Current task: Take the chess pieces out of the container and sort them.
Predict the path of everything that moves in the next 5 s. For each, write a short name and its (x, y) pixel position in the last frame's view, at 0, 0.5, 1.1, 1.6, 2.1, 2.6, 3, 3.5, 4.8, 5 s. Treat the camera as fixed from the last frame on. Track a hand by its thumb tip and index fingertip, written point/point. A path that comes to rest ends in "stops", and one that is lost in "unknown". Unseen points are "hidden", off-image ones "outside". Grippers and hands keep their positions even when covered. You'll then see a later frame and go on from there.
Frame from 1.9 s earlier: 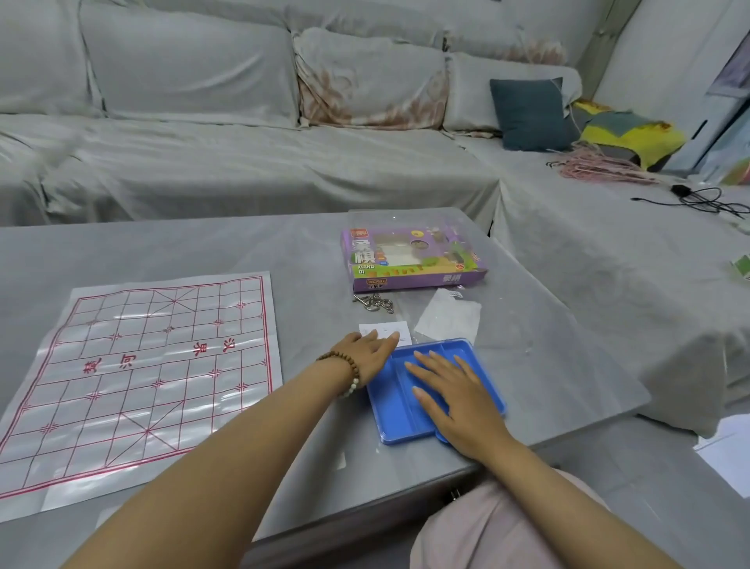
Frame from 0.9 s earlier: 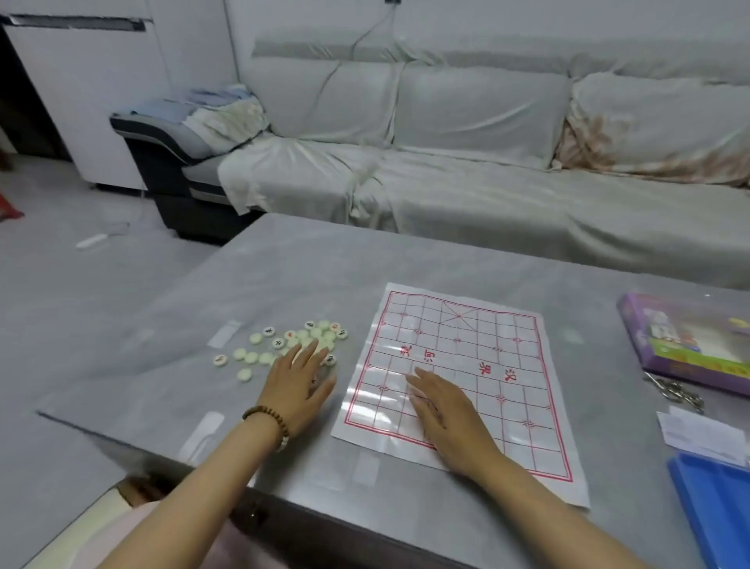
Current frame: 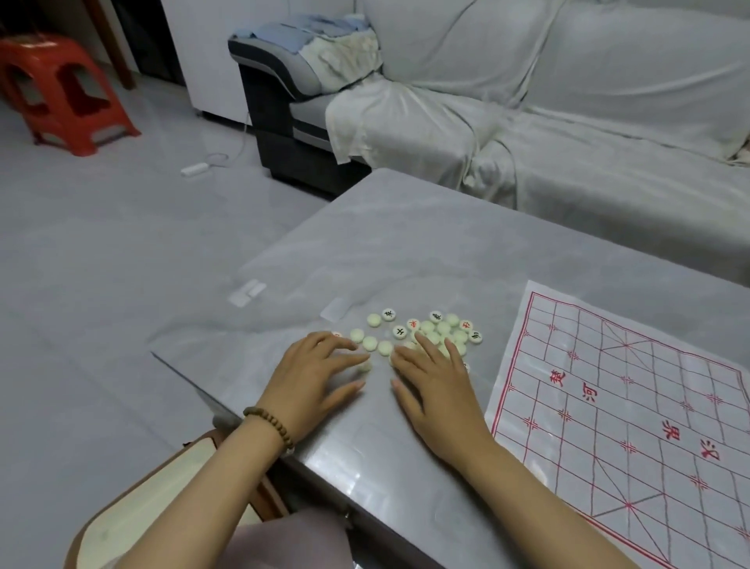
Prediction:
left hand: (367, 380)/(370, 355) (397, 397)/(394, 384) (386, 373)/(385, 343) (376, 381)/(383, 348) (368, 371)/(367, 369) (359, 336)/(361, 309) (356, 343)/(363, 340) (359, 332)/(359, 329) (358, 318)/(367, 305) (406, 348)/(415, 341)
right hand: (394, 377)/(387, 359) (411, 420)/(412, 418) (413, 378)/(422, 384) (389, 377)/(385, 351) (379, 371)/(380, 365) (422, 330)/(413, 323) (398, 354)/(400, 348) (397, 334)/(395, 326) (405, 286)/(400, 293) (432, 328)/(426, 322)

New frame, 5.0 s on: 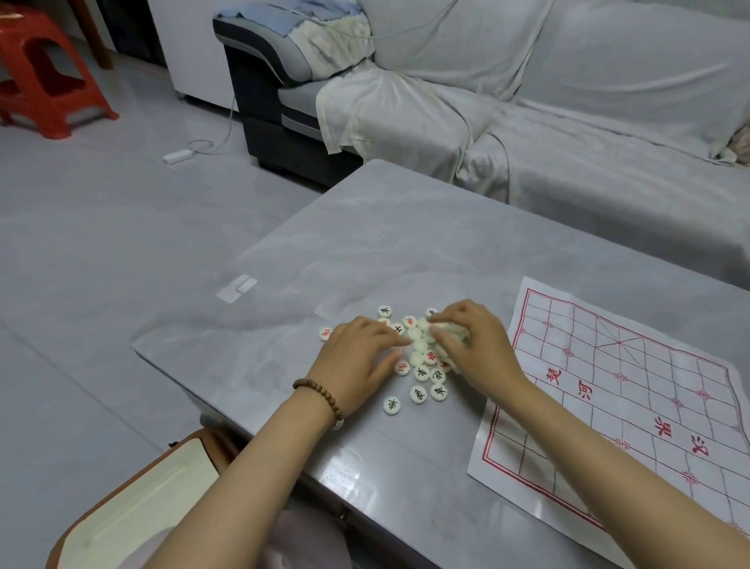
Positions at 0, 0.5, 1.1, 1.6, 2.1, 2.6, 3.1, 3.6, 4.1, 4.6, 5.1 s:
left hand: (406, 347)/(413, 339) (414, 351)/(412, 342) (395, 330)/(390, 335) (380, 314)/(368, 316) (382, 304)/(379, 318) (428, 338)/(433, 328) (415, 326)/(423, 327) (427, 322)/(430, 310) (438, 325)/(425, 327) (434, 330)/(427, 317) (463, 343)/(451, 331)
right hand: (430, 326)/(424, 320) (422, 345)/(420, 336) (407, 337)/(413, 347) (403, 324)/(408, 312) (410, 325)/(416, 330) (435, 332)/(440, 324) (421, 323)/(423, 332) (436, 326)/(445, 319) (448, 303)/(447, 313) (466, 326)/(466, 322) (464, 335)/(464, 336)

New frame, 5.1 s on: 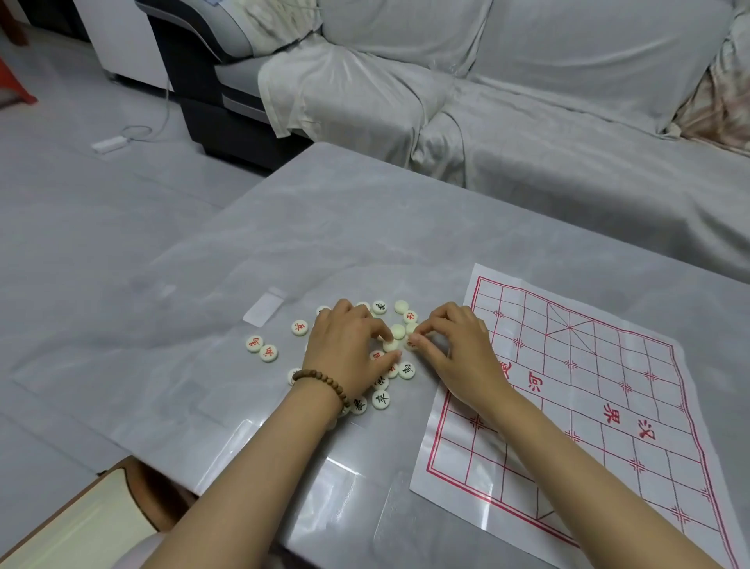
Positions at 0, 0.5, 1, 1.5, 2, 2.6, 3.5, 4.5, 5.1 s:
left hand: (407, 343)/(395, 330) (403, 338)/(387, 333) (406, 325)/(401, 314) (406, 323)/(390, 318) (376, 316)/(375, 304) (369, 308)/(359, 315) (388, 277)/(398, 267) (325, 337)/(325, 305) (351, 327)/(351, 298)
right hand: (408, 334)/(410, 333) (412, 329)/(415, 316) (413, 336)/(422, 343) (403, 305)/(408, 296) (395, 293)/(399, 307) (415, 347)/(396, 317) (417, 280)/(412, 264) (389, 334)/(378, 308) (398, 373)/(384, 335)

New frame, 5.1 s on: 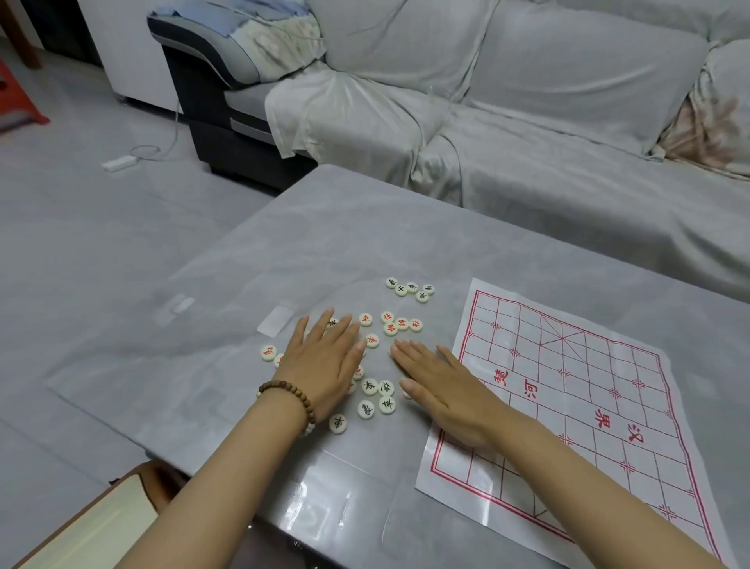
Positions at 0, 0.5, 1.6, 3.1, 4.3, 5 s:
left hand: (359, 337)/(359, 310) (290, 352)/(297, 323) (308, 377)/(302, 334) (201, 302)/(199, 285) (298, 310)/(294, 293) (325, 319)/(323, 298)
right hand: (403, 379)/(389, 344) (361, 390)/(344, 361) (336, 370)/(317, 345) (250, 363)/(252, 315) (318, 283)/(311, 272) (397, 289)/(393, 268)

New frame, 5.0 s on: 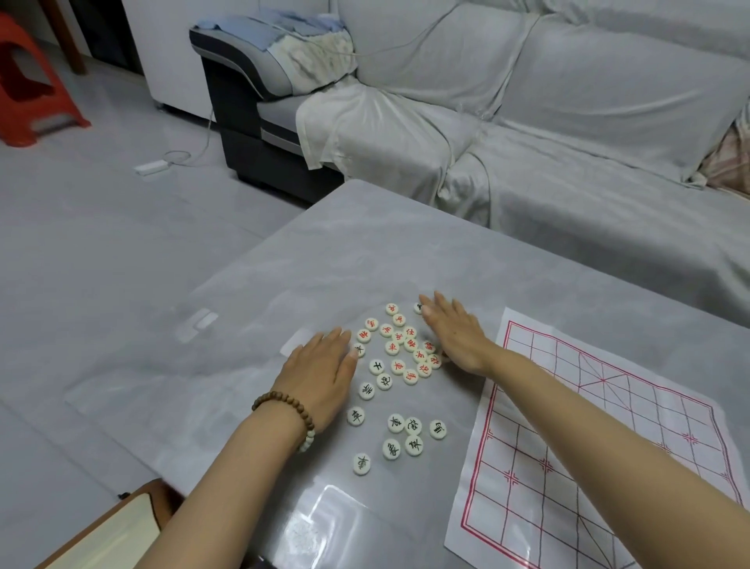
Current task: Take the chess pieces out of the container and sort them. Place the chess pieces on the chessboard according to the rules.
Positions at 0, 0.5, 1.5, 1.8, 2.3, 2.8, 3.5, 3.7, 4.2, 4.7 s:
round chess piece with black character: hidden hidden hidden hidden hidden hidden (338, 455) (335, 453) (391, 467) (571, 535)
round chess piece with black character: hidden hidden hidden hidden hidden hidden (387, 468) (387, 473) (450, 485) (617, 557)
left hand: (353, 347)/(350, 323) (304, 340)/(299, 318) (368, 393)/(369, 351) (389, 402)/(389, 360) (404, 484)/(377, 376) (410, 427)/(380, 360) (361, 465)/(362, 436) (352, 467)/(354, 434) (396, 484)/(400, 460) (579, 547)/(571, 494)
right hand: (426, 316)/(422, 293) (368, 277)/(379, 259) (431, 411)/(422, 373) (422, 459)/(416, 405) (485, 451)/(478, 395) (477, 498)/(469, 437) (383, 478)/(385, 450) (379, 479)/(388, 456) (443, 492)/(447, 475) (597, 550)/(608, 516)

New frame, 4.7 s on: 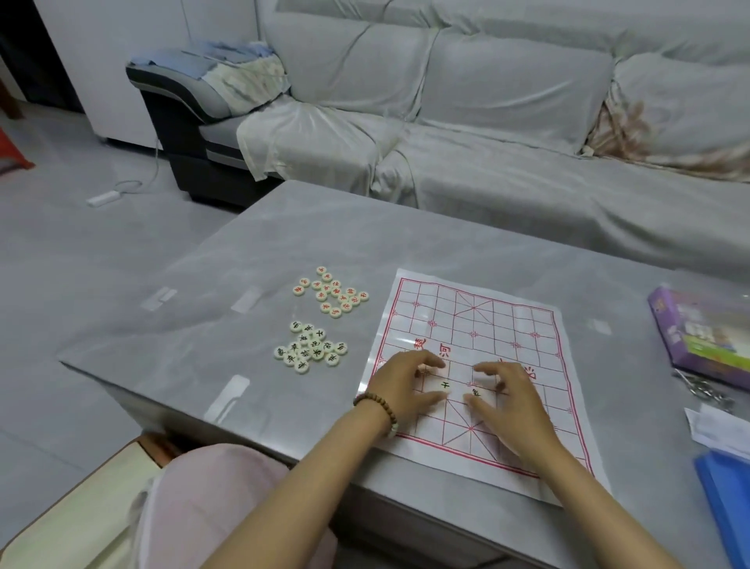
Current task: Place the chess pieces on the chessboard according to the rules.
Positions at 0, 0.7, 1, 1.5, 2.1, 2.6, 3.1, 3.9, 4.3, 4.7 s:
pair of black-character chess pieces: hidden (289, 363) (289, 363) (293, 365) (299, 381) (293, 373) (428, 389) (442, 398) (449, 402) (449, 402)
pair of black-character chess pieces: (336, 353) (336, 353) (343, 364) (342, 366) (344, 369) (353, 369) (479, 403) (485, 411) stops
left hand: (446, 388)/(443, 360) (299, 373)/(298, 352) (299, 372)/(301, 358) (303, 372)/(305, 358) (304, 385)/(312, 371) (303, 378)/(305, 366) (437, 392)/(436, 372) (322, 345)/(319, 322) (308, 339)/(306, 315) (302, 365)/(303, 346)
right hand: (463, 393)/(468, 369) (329, 369)/(324, 348) (326, 371)/(320, 351) (335, 372)/(329, 356) (335, 373)/(329, 357) (347, 375)/(341, 359) (470, 411)/(466, 396) (381, 386)/(379, 363) (318, 361)/(322, 333) (327, 358)/(322, 337)

